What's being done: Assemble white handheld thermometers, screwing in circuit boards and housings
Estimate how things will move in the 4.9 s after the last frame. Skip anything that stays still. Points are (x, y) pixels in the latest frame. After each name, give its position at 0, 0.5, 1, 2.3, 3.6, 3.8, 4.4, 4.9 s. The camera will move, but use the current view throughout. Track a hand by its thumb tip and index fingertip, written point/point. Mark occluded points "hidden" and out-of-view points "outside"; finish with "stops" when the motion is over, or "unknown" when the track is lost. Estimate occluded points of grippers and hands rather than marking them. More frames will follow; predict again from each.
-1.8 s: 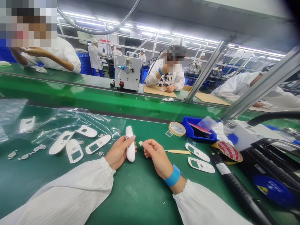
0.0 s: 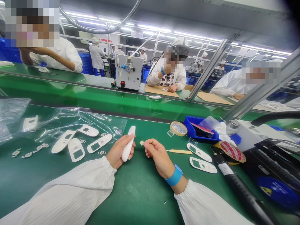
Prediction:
white handheld thermometer: (128, 144) (131, 145) (131, 146) (132, 146) (135, 147) (141, 150) (140, 169) (140, 170)
small white probe cap: hidden hidden hidden hidden (141, 135) (150, 143) (184, 127) (145, 127)
left hand: (134, 134)/(135, 138) (133, 135)/(142, 136) (133, 134)/(143, 136) (133, 133)/(142, 137) (143, 143)/(142, 136) (149, 154)/(148, 142) (149, 177)/(141, 174) (150, 162)/(145, 159)
right hand: (144, 142)/(146, 146) (144, 142)/(145, 146) (144, 142)/(145, 146) (135, 152)/(137, 155) (151, 135)/(150, 135) (145, 140)/(145, 140) (166, 123)/(163, 132) (141, 127)/(144, 122)

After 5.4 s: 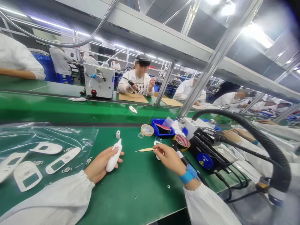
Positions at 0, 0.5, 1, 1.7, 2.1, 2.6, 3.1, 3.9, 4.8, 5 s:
white handheld thermometer: (114, 157) (109, 154) (110, 150) (104, 137) (110, 153) (118, 162) (118, 163) (117, 163) (116, 161) (116, 161)
black electric screwdriver: (194, 173) (194, 173) (194, 173) (194, 173) (194, 175) (193, 178) (189, 140) (156, 147) (170, 145) (170, 145)
wooden-handled pick tool: (147, 149) (121, 145) (118, 151) (127, 147) (133, 152) stops
left hand: (121, 147)/(122, 147) (114, 144)/(116, 145) (115, 145)/(115, 143) (111, 137)/(106, 133) (116, 144)/(116, 147) (121, 150)/(125, 155) (118, 150)/(125, 155) (118, 151)/(124, 156) (125, 160)/(123, 151) (125, 159)/(123, 151)
right hand: (154, 150)/(152, 149) (122, 145)/(119, 145) (121, 150)/(119, 153) (128, 149)/(124, 147) (174, 161)/(171, 155) (195, 174)/(183, 172) (211, 146)/(184, 124) (174, 153)/(146, 137) (198, 154)/(165, 132) (197, 154)/(165, 133)

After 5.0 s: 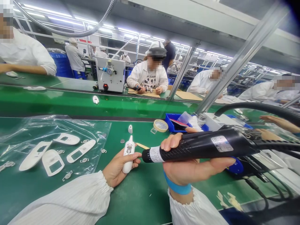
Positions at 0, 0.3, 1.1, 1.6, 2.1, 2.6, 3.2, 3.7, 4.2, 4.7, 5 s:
white handheld thermometer: (128, 156) (129, 155) (130, 156) (130, 157) (130, 158) (138, 143) (144, 130) (133, 158) (135, 148) (157, 135) (148, 135)
black electric screwdriver: (197, 146) (206, 150) (174, 165) (187, 164) (209, 162) (271, 176) (238, 196) (215, 179) stops
left hand: (138, 155)/(135, 146) (140, 157)/(136, 147) (140, 164)/(138, 157) (142, 163)/(139, 156) (141, 158)/(139, 150) (151, 146)/(147, 137) (155, 129)/(150, 128) (143, 163)/(138, 160) (120, 140)/(119, 132) (108, 130)/(112, 131) (107, 129)/(112, 131)
right hand: (240, 162)/(188, 130) (258, 170)/(193, 130) (209, 197)/(160, 152) (235, 200)/(171, 146) (268, 188)/(195, 141) outside/(246, 149) (230, 195)/(225, 189) (200, 174)/(190, 164) (141, 150)/(142, 148) (146, 149)/(145, 150) (146, 148)/(144, 147)

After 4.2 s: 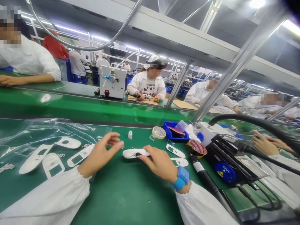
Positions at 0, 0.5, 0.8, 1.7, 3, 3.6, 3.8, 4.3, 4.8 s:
white handheld thermometer: (136, 153) (157, 141) (149, 141) (129, 152) (127, 155) (128, 159) (133, 168) (136, 159) (134, 158)
white thermometer back housing: hidden hidden hidden hidden (125, 157) (125, 157) (124, 156) (113, 148) (112, 142)
left hand: (122, 145)/(121, 138) (112, 135)/(115, 136) (111, 134)/(115, 136) (131, 157)/(133, 152) (125, 167)/(131, 143) (128, 163)/(130, 145) (127, 160)/(129, 143) (120, 145)/(116, 137) (134, 153)/(132, 144)
right hand: (142, 156)/(143, 153) (147, 155)/(146, 156) (148, 153)/(145, 153) (131, 145)/(131, 147) (129, 162)/(127, 150) (131, 155)/(127, 150) (130, 147)/(126, 146) (137, 141)/(134, 138) (139, 139)/(136, 137)

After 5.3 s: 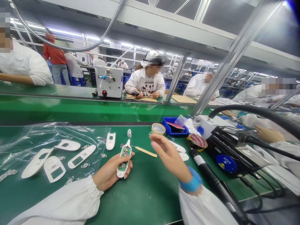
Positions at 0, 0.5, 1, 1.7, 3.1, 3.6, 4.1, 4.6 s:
white handheld thermometer: (124, 160) (125, 159) (126, 159) (126, 162) (127, 161) (132, 149) (159, 125) (141, 156)
black electric screwdriver: (213, 180) (216, 183) (254, 175) (167, 153) (186, 157) (265, 181) (277, 212) (218, 184)
left hand: (131, 153)/(133, 153) (133, 160)/(134, 154) (134, 159)/(133, 157) (131, 153)/(135, 158) (136, 162)/(136, 158) (145, 153)/(141, 149) (168, 125)/(164, 128) (146, 158)/(145, 150)
right hand: (153, 144)/(150, 137) (222, 175)/(200, 171) (262, 180)/(274, 151) (190, 159)/(158, 137) (219, 170)/(178, 140) outside/(234, 156) (236, 198)/(244, 194) (225, 182)/(210, 176)

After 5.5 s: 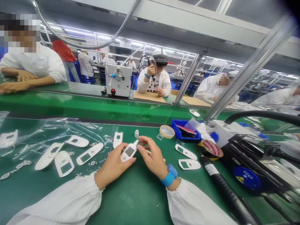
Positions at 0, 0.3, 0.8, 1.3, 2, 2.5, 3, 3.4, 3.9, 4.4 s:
white handheld thermometer: (129, 152) (128, 152) (128, 152) (129, 152) (129, 150) (136, 159) (137, 160) (137, 162) (139, 158) (136, 157)
left hand: (136, 158)/(132, 149) (135, 157)/(131, 150) (134, 156)/(131, 150) (133, 156)/(132, 150) (136, 154)/(133, 145) (144, 159)/(142, 152) (145, 159)/(143, 154) (144, 158)/(146, 155) (146, 159)/(143, 150) (141, 155)/(139, 146)
right hand: (139, 147)/(137, 140) (136, 151)/(134, 150) (135, 154)/(134, 157) (135, 156)/(133, 160) (148, 140)/(147, 141) (143, 141)/(143, 142) stops

